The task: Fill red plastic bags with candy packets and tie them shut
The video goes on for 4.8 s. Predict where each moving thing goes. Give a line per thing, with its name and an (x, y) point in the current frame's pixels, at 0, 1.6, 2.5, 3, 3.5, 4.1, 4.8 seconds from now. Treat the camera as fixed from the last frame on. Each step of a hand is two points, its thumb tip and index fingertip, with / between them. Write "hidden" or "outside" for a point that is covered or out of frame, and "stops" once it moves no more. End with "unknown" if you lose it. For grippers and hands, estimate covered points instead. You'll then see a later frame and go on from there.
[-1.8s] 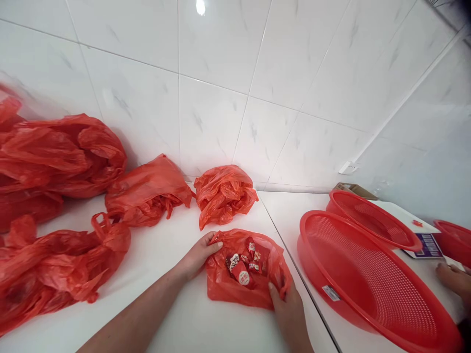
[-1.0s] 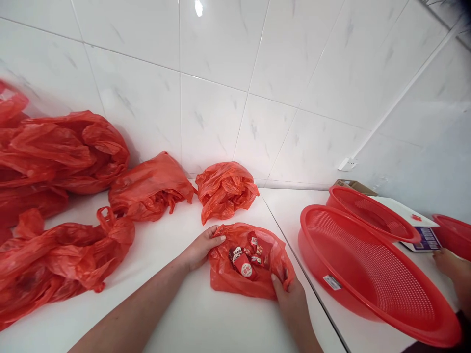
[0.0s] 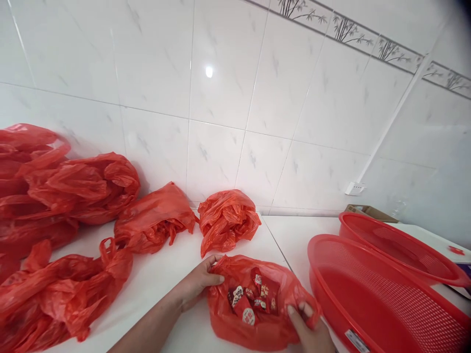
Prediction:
red plastic bag with candy: (258, 304) (246, 262) (237, 264) (229, 261) (234, 267) (232, 270) (238, 274)
left hand: (228, 276)/(228, 260) (193, 217)/(196, 206) (214, 248)/(216, 245) (229, 275)/(222, 254) (208, 253)/(213, 251) (205, 251)/(215, 254) (218, 258)/(221, 258)

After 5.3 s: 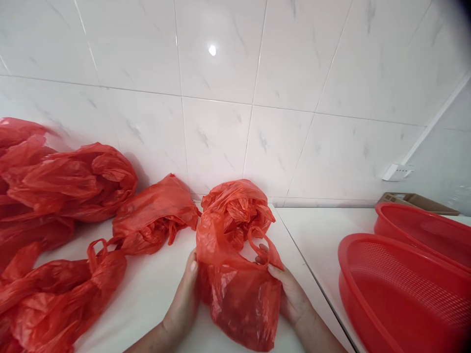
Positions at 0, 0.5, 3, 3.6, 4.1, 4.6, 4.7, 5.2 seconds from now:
red plastic bag with candy: (241, 292) (240, 295) (230, 296) (238, 291) (238, 290) (239, 298) stops
red candy packet with white flower pattern: hidden hidden (241, 291) (240, 285) (238, 296) (227, 281) (225, 273) (223, 271)
right hand: (269, 263)/(260, 250) (274, 259)/(251, 255) (261, 295)/(261, 275) (274, 279)/(272, 277) (255, 298)/(252, 295) (260, 299)/(257, 299) (256, 310)/(258, 310) (257, 303)/(261, 314)

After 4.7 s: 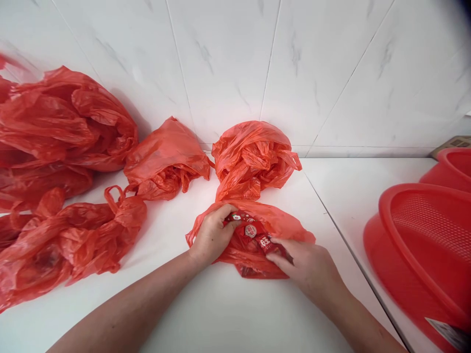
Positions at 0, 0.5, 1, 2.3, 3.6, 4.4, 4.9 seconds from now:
right hand: (274, 250)/(275, 250) (275, 245)/(277, 253) (288, 234)/(300, 253) (271, 255)/(266, 253) (280, 239)/(284, 254) (271, 255)/(267, 255) (268, 267)/(267, 274)

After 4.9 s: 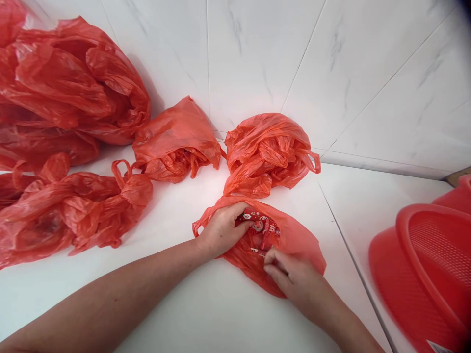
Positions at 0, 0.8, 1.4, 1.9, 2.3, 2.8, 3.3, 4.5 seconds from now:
dark red candy packet with white label: hidden (277, 237) (280, 237) (280, 237) (281, 238) (280, 237) (278, 237) (268, 235)
right hand: (272, 265)/(270, 272) (277, 243)/(276, 240) (281, 241)/(280, 239) (279, 243)/(274, 233) (279, 248)/(275, 231) (279, 247)/(275, 232) (277, 246)/(273, 233) (282, 243)/(290, 263)

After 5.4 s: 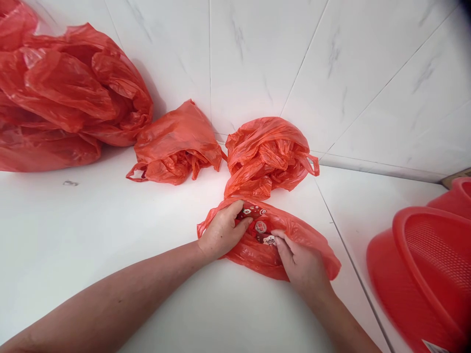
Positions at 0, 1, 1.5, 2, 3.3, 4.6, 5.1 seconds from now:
red plastic bag with candy: (267, 242) (275, 245) (282, 248) (270, 245) (275, 237) (266, 262) (264, 264)
red candy packet with white flower pattern: (252, 212) (263, 225) (269, 231) (248, 224) hidden hidden hidden
left hand: (248, 217)/(251, 216) (258, 230)/(261, 229) (265, 249)/(278, 238) unknown
right hand: (278, 238)/(270, 233) (298, 242)/(328, 217) (326, 237)/(345, 214) (320, 231)/(318, 213) (304, 221)/(291, 207) (294, 225)/(282, 220) (294, 224)/(262, 241)

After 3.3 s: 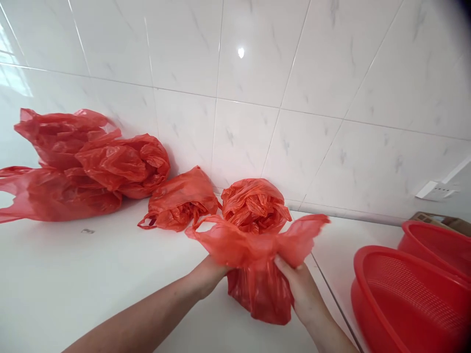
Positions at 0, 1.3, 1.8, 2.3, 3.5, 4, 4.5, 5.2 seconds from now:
red plastic bag with candy: (258, 270) (252, 294) (251, 297) (247, 314) (246, 315) (249, 319) (254, 310) (257, 295)
left hand: (249, 259)/(253, 257) (248, 272)/(259, 266) unknown
right hand: (276, 255)/(270, 246) (273, 262)/(265, 259) (272, 259)/(249, 276) (245, 288)/(241, 285) (258, 272)/(251, 277) (250, 280)/(249, 277) (272, 260)/(264, 254) (266, 266)/(261, 259)

